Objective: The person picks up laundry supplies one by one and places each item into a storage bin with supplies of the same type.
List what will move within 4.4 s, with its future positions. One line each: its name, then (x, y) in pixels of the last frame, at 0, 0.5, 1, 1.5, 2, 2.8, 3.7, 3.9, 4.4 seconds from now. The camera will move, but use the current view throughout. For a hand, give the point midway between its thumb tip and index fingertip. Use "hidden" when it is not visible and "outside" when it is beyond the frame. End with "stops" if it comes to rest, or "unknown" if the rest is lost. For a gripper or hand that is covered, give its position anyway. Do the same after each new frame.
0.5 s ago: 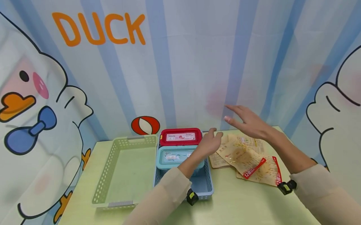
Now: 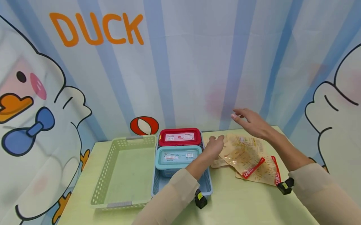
yellow laundry pouch with red stripe: (241, 156) (241, 156) (241, 156) (239, 156) (238, 156) (241, 154) (237, 145) (235, 143) (230, 140)
left hand: (216, 134) (220, 142) (221, 149) (219, 151) (218, 153) (222, 151) (219, 138) (219, 135) (215, 132)
right hand: (228, 113) (233, 120) (235, 129) (238, 141) (240, 144) (243, 143) (241, 134) (240, 132) (237, 130)

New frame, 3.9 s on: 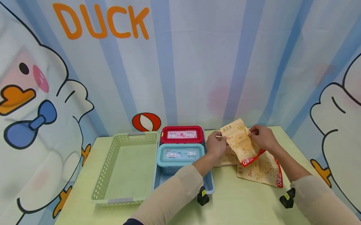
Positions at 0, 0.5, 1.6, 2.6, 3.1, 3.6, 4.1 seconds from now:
yellow laundry pouch with red stripe: (241, 142) (237, 139) (224, 129) (218, 121) (212, 118) (206, 118) (198, 120)
left hand: (221, 134) (218, 131) (203, 123) (198, 118) (194, 116) (187, 116) (180, 117)
right hand: (243, 132) (240, 129) (233, 120) (229, 114) (225, 112) (218, 112) (211, 116)

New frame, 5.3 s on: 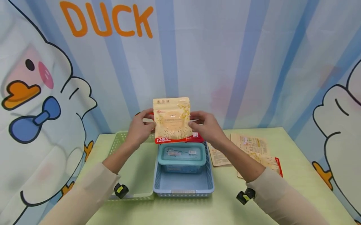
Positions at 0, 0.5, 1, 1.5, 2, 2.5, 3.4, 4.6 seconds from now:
yellow laundry pouch with red stripe: (172, 120) (156, 122) (141, 125) (126, 135) (127, 142) (129, 147) (130, 154) (133, 157)
left hand: (156, 115) (141, 116) (126, 119) (114, 128) (118, 135) (120, 140) (126, 145) (130, 147)
right hand: (188, 118) (173, 122) (158, 125) (144, 133) (144, 138) (144, 144) (140, 150) (137, 153)

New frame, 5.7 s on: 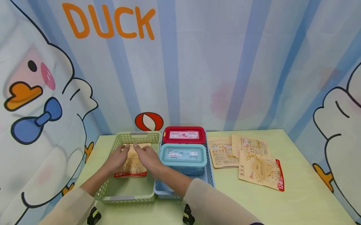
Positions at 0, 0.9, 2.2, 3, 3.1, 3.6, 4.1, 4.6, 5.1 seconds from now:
left hand: (130, 142) (136, 121) (152, 123) (168, 129) (172, 129) (189, 128) (204, 130) (227, 136) (242, 152)
right hand: (141, 145) (150, 131) (176, 125) (192, 124) (194, 123) (208, 118) (218, 111) (226, 112) (233, 123)

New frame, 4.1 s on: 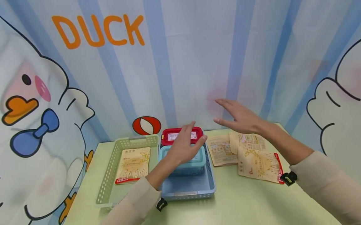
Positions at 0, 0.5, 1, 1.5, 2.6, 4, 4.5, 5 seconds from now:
yellow laundry pouch with red stripe: (260, 165) (260, 165) (260, 165) (260, 165) (260, 164) (258, 163) (259, 159) (254, 143)
left hand: (199, 130) (222, 134) (238, 149) (238, 162) (237, 171) (235, 168) (237, 163) (232, 146)
right hand: (212, 110) (220, 110) (229, 120) (234, 129) (249, 148) (249, 145) (252, 140) (255, 129)

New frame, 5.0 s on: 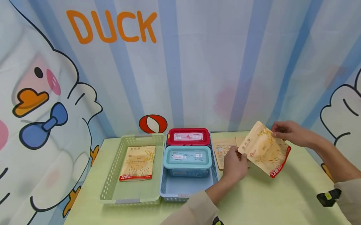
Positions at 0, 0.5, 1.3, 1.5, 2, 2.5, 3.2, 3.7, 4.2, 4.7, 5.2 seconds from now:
yellow laundry pouch with red stripe: (265, 149) (256, 143) (244, 133) (240, 129) (232, 122) (223, 119) (213, 115) (202, 114) (191, 115) (182, 115) (171, 115)
left hand: (239, 150) (230, 140) (219, 125) (215, 122) (209, 118) (202, 114) (194, 113) (185, 111) (176, 111) (167, 110) (157, 109)
right hand: (264, 134) (261, 130) (253, 124) (250, 121) (243, 116) (235, 115) (225, 111) (216, 112) (205, 113) (197, 114) (186, 114)

